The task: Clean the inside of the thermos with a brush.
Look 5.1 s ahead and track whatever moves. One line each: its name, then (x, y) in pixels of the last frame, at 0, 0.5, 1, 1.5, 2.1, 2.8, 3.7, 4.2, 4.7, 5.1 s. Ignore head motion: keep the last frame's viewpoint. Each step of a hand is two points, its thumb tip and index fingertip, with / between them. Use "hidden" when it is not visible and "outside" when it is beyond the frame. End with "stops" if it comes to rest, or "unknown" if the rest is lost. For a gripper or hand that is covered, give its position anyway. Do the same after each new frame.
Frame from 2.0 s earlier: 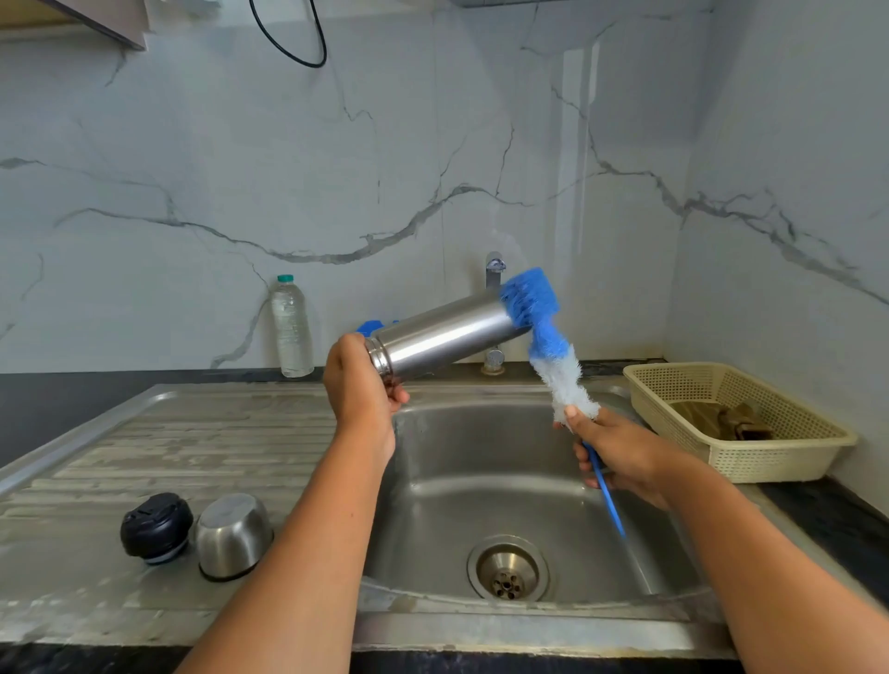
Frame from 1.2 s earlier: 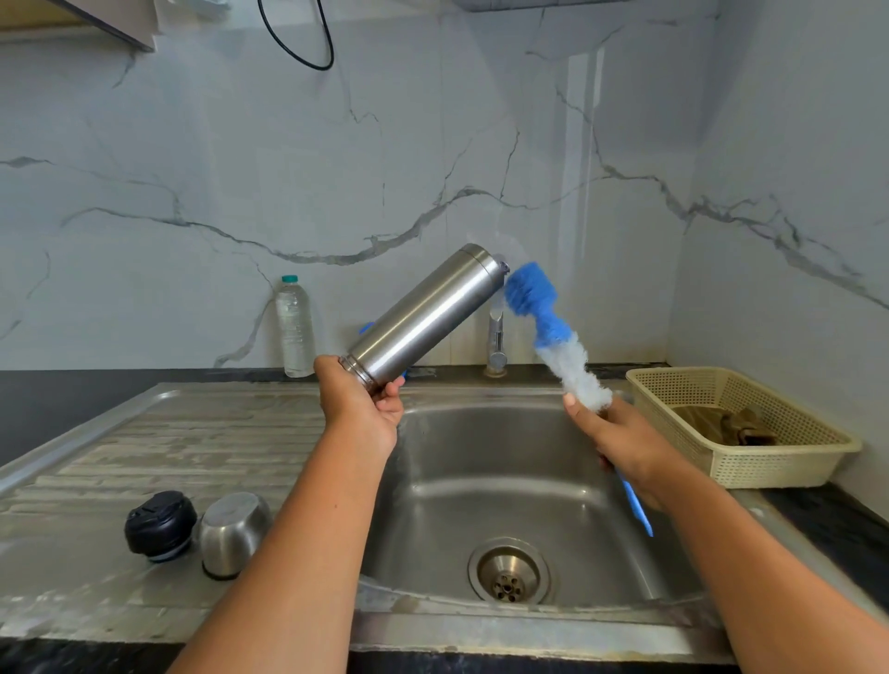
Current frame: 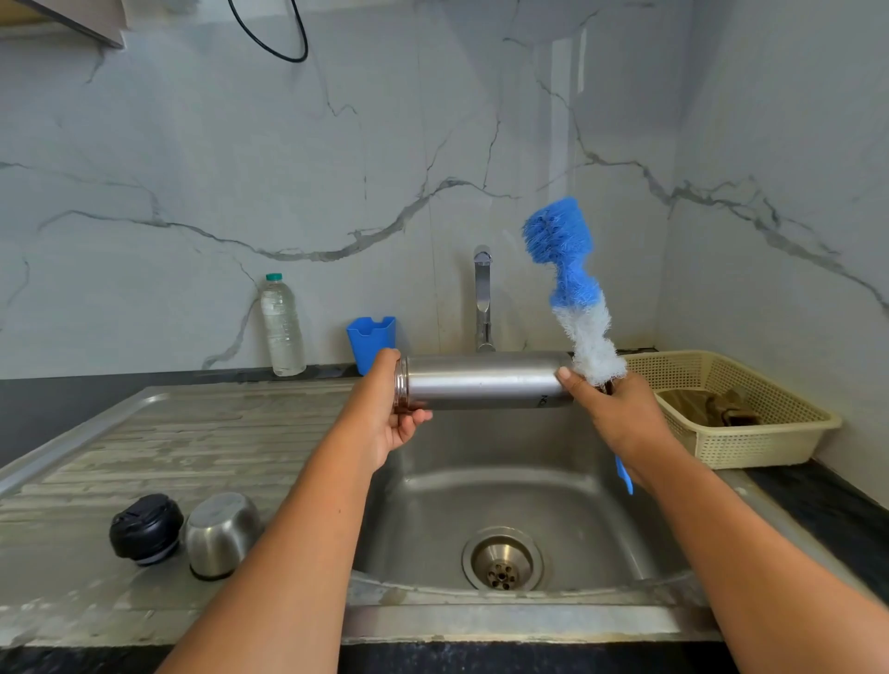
stainless steel thermos: (486, 381) (442, 351) (412, 334) (426, 337) (428, 339) (429, 335) (432, 341) (423, 336) (407, 334) (408, 332)
blue and white bottle brush: (590, 338) (509, 369) (462, 421) (463, 402) (479, 396) (499, 386) (527, 378) (528, 380) (528, 378) (532, 372)
left hand: (399, 356)/(418, 383) (358, 350)/(375, 357) (332, 357)/(347, 365) (341, 354)/(355, 359) (340, 352)/(356, 355) (351, 353)/(367, 354) (354, 350)/(370, 351) (337, 348)/(355, 351) (325, 356)/(342, 354) (325, 358)/(345, 355)
right hand: (562, 369)/(574, 356) (539, 367)/(522, 389) (483, 429)/(490, 456) (482, 414)/(476, 424) (492, 412)/(492, 429) (512, 399)/(510, 419) (536, 393)/(533, 407) (539, 397)/(535, 415) (541, 395)/(536, 411) (545, 390)/(540, 411)

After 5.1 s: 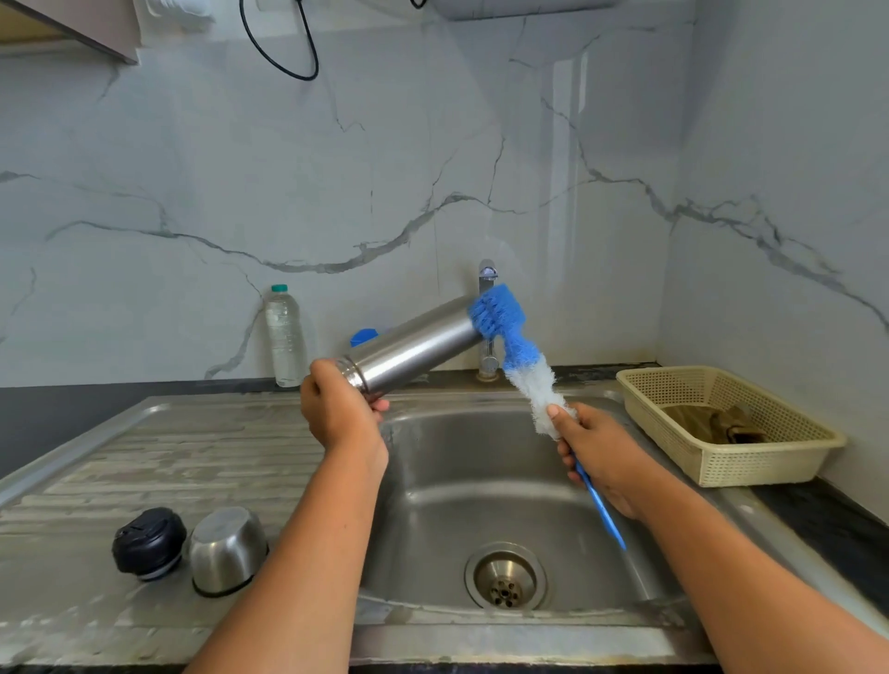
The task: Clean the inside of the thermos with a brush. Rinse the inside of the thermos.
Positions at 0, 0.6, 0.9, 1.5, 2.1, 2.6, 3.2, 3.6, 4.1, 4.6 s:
stainless steel thermos: (414, 346) (408, 352) (416, 352) (434, 370) (399, 373) (394, 380) (412, 389) (410, 389) (419, 388) (450, 397)
blue and white bottle brush: (538, 386) (543, 387) (570, 358) (536, 359) (429, 311) (392, 273) (381, 282) (380, 317) stops
left hand: (331, 371)/(351, 368) (328, 371)/(347, 371) (330, 364)/(348, 367) (350, 359)/(367, 365) (322, 370)/(337, 375) (327, 368)/(341, 380) (348, 375)/(361, 390) (354, 372)/(366, 386) (355, 369)/(366, 384) (389, 365)/(396, 379)
right hand: (550, 405)/(545, 426) (558, 401)/(551, 421) (583, 375)/(570, 391) (567, 381)/(548, 371) (485, 329)/(468, 299) (421, 251)/(419, 257) (399, 265)/(399, 274) (395, 301)/(390, 298) (418, 324)/(402, 311) (485, 360)/(490, 339)

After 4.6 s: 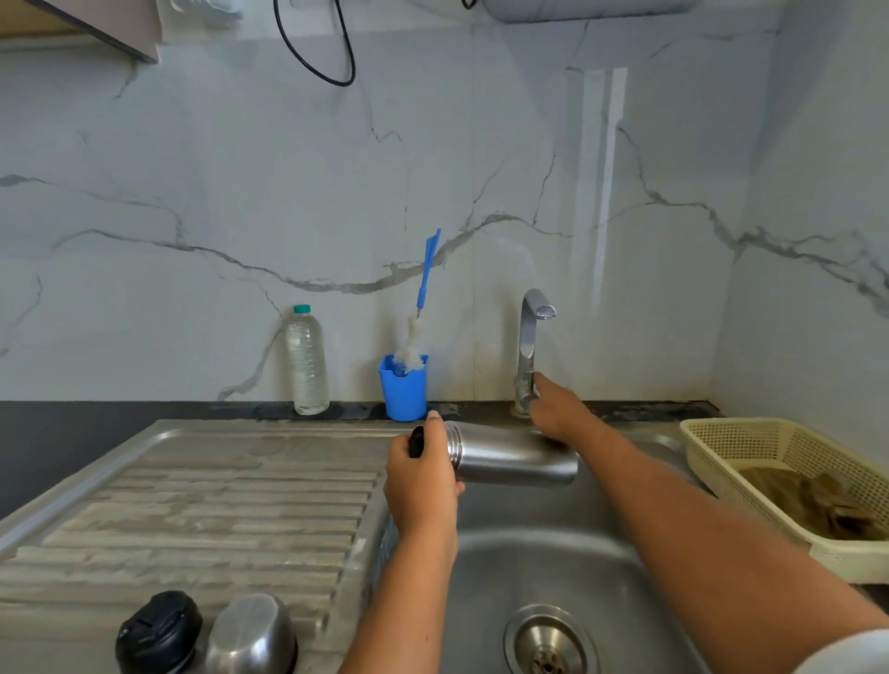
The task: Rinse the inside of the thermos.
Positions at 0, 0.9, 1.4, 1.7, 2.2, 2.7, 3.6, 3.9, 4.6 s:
stainless steel thermos: (500, 454) (569, 495) (550, 500) (551, 502) (553, 491) (537, 473) (550, 484) (545, 479) (544, 493)
left hand: (431, 415)/(438, 429) (531, 384)/(526, 413) (560, 412)/(540, 412) (553, 426)/(527, 405) (591, 452)/(540, 408) (530, 524)/(511, 457) (569, 418)/(531, 389) (550, 394)/(527, 398) (562, 461)/(532, 415)
right hand: (528, 400)/(532, 375) (543, 510)/(566, 473) (534, 473)/(548, 457) (529, 495)/(546, 452) (534, 486)/(553, 447) (537, 466)/(558, 454) (529, 507)/(555, 483) (530, 487)/(549, 471) (527, 504)/(550, 455)

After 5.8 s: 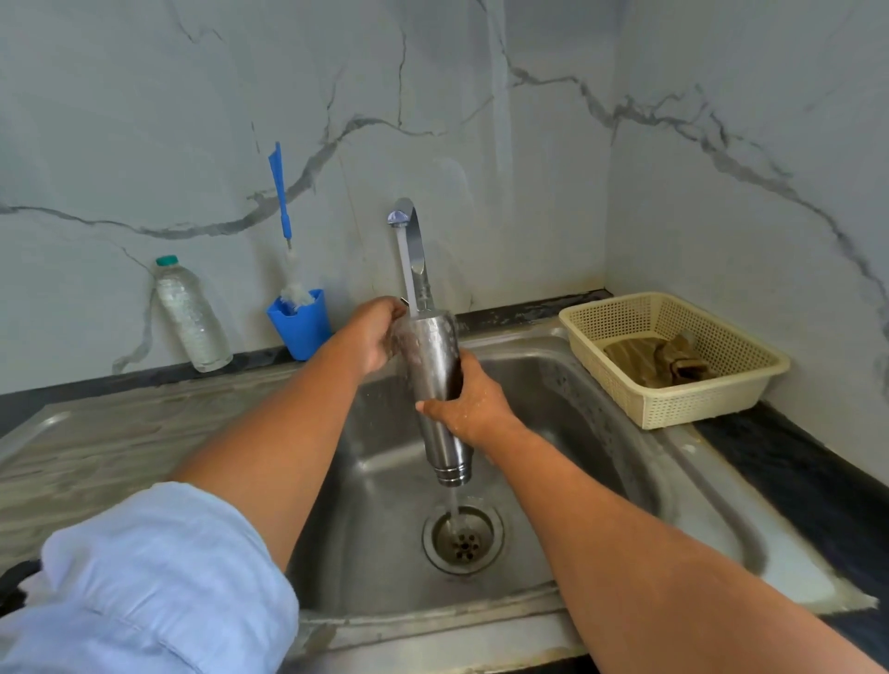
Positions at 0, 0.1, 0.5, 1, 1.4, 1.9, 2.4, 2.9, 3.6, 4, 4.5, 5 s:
stainless steel thermos: (438, 393) (439, 395) (439, 393) (441, 391) (447, 384) (447, 380) (447, 384) (419, 383) (363, 372) (29, 288) outside outside
black thermos lid: (17, 584) (17, 584) (17, 584) (17, 584) (17, 584) (17, 584) (17, 584) (17, 584) (17, 584) (17, 584) (17, 584) (14, 609)
left hand: (399, 316)/(408, 314) (401, 310)/(411, 309) (418, 305)/(430, 299) (422, 306)/(430, 294) (421, 306)/(432, 310) (430, 418)/(422, 356) (439, 390)/(425, 383) (429, 434)/(413, 386) (392, 412)/(362, 358) (86, 319)/(26, 277) outside outside
right hand: (417, 406)/(451, 350) (419, 406)/(452, 349) (420, 405)/(453, 352) (419, 401)/(455, 350) (424, 392)/(461, 349) (459, 352)/(467, 374) (439, 368)/(451, 372) (405, 409)/(429, 345) (360, 378)/(381, 334) (221, 430)/(257, 366) outside outside

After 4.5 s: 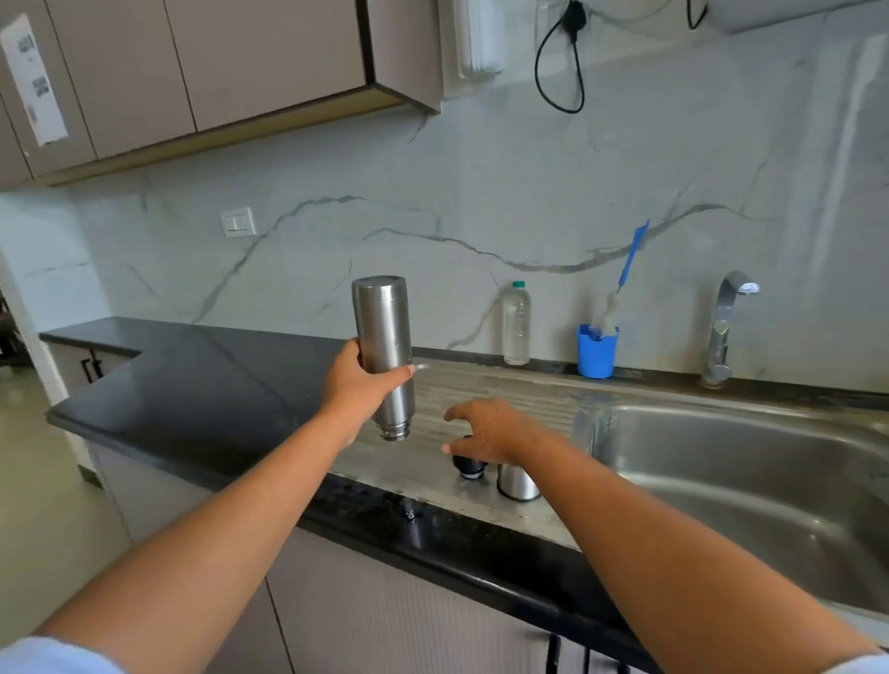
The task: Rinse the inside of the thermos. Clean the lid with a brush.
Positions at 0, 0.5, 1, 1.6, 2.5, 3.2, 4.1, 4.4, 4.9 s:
stainless steel thermos: (386, 354) (386, 390) (386, 392) (377, 406) stops
blue and white bottle brush: (611, 308) (611, 308) (611, 308) (611, 308) (611, 308) (608, 310) (609, 313) (621, 302) (655, 281)
black thermos lid: (469, 463) (465, 457) (470, 439) (584, 415) (580, 360) (585, 358) (585, 361) (587, 361) (595, 364)
left hand: (414, 370)/(383, 344) (409, 399)/(379, 379) (412, 405)/(378, 386) (580, 425)/(558, 406) (585, 351)/(587, 360) (585, 344)/(590, 353) (585, 345)/(588, 355) (585, 345)/(589, 355) (591, 348)/(596, 358)
right hand: (447, 444)/(448, 413) (452, 465)/(443, 433) (463, 457)/(467, 427) (574, 415)/(582, 400) (640, 339)/(642, 338) (607, 300)/(618, 294) (615, 289)/(619, 295) (640, 275)/(643, 281) (688, 261)/(682, 269)

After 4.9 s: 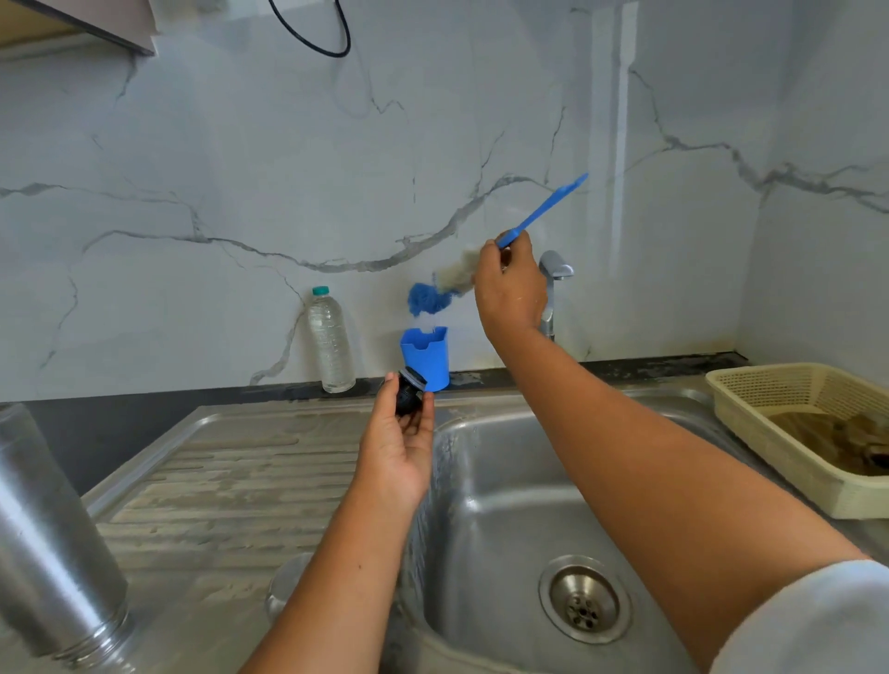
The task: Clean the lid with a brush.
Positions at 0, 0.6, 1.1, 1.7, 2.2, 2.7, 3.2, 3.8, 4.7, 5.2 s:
blue and white bottle brush: (464, 272) (602, 414) (642, 392) (615, 408) (607, 418) (592, 404) (545, 418) (567, 397) (551, 435) (556, 422)
black thermos lid: (408, 392) (471, 419) (477, 439) (496, 448) (497, 446) (475, 430) (436, 415) (439, 395) (429, 394) (428, 387)
left hand: (399, 373)/(411, 382) (475, 409)/(473, 413) (490, 442)/(481, 436) (521, 451)/(477, 373) (510, 426)/(494, 395) (480, 411)/(467, 376) (440, 398)/(437, 365) (440, 384)/(431, 386) (455, 404)/(428, 370) (440, 386)/(435, 378)
right hand: (494, 245)/(491, 255) (632, 373)/(628, 382) (716, 363)/(689, 362) (672, 387)/(652, 394) (650, 406)/(686, 418) (659, 374)/(756, 371) (614, 441)/(630, 454) (611, 420)/(603, 441) (595, 457)/(585, 480) (596, 449)/(593, 477)

